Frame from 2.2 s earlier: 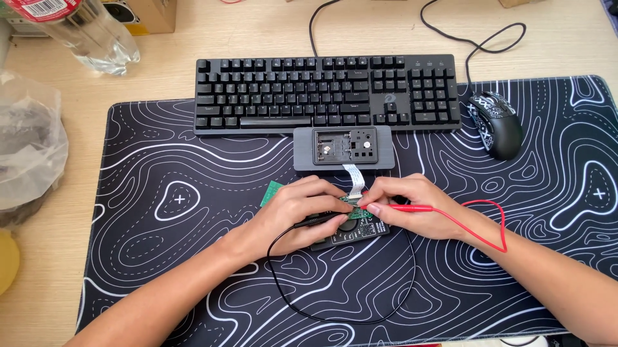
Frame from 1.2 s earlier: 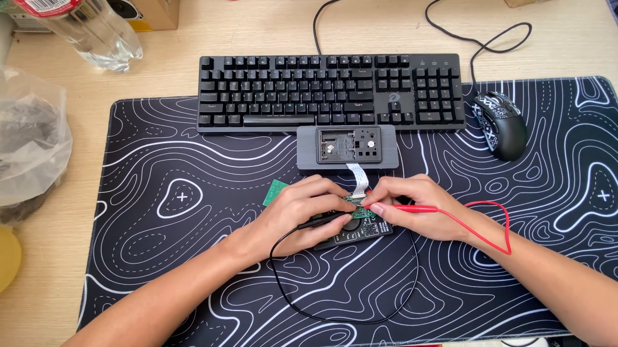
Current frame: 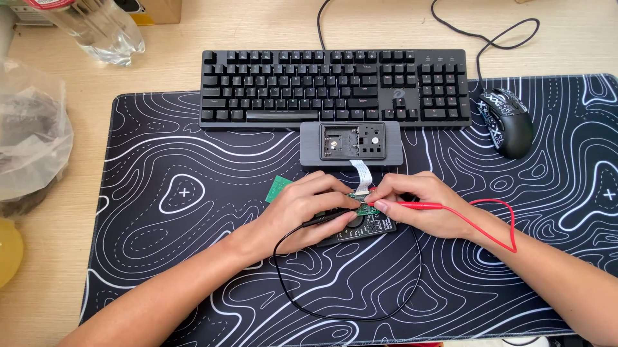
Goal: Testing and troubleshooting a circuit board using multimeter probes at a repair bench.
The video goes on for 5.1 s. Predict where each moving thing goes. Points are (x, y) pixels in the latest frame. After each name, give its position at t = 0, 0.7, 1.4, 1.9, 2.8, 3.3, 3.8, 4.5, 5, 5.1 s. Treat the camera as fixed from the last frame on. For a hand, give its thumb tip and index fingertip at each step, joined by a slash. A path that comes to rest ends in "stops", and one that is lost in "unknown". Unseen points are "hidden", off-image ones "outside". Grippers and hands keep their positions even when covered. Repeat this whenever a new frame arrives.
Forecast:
red multimeter probe: (412, 205) (411, 204) (409, 204) (414, 200) stops
right hand: (378, 202)/(372, 208) (377, 201)/(370, 205) (376, 202)/(367, 207) (380, 196)/(371, 200) (377, 196)/(370, 202) (378, 195)/(373, 203) (377, 196)/(372, 202) (382, 195)/(377, 194) (378, 193)/(380, 200) (378, 197)/(382, 205)

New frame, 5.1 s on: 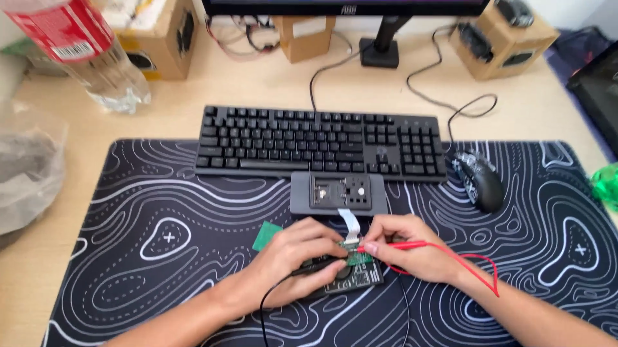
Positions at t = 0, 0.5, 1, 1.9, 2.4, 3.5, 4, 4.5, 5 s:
left hand: (344, 265)/(345, 256) (346, 264)/(347, 253) (343, 261)/(348, 259) (343, 263)/(344, 253) (347, 265)/(346, 253) (351, 264)/(357, 245) (351, 265)/(359, 245) (348, 268)/(351, 255) (351, 268)/(353, 254)
right hand: (364, 246)/(368, 254) (365, 245)/(368, 255) (363, 247)/(365, 251) (368, 247)/(371, 254) (362, 246)/(368, 256) (367, 241)/(362, 243) (370, 234)/(366, 241) (367, 236)/(364, 245) (365, 235)/(360, 244)

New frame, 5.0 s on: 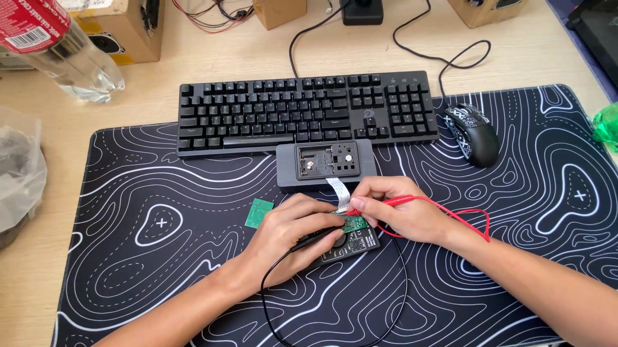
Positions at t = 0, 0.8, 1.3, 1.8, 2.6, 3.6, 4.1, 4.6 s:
red multimeter probe: (388, 203) (387, 207) (383, 202) (380, 201) (380, 203) (382, 208) (384, 207) (383, 220)
black multimeter probe: (313, 240) (308, 236) (309, 236) (307, 235) stops
left hand: (340, 236)/(342, 222) (332, 229)/(340, 226) stops
right hand: (354, 203)/(350, 213) (358, 215)/(352, 208) (353, 210)/(348, 209) (352, 208)/(346, 210) (350, 210)/(345, 211) (353, 212)/(349, 212) (355, 210)/(350, 212) (352, 216)/(345, 217)

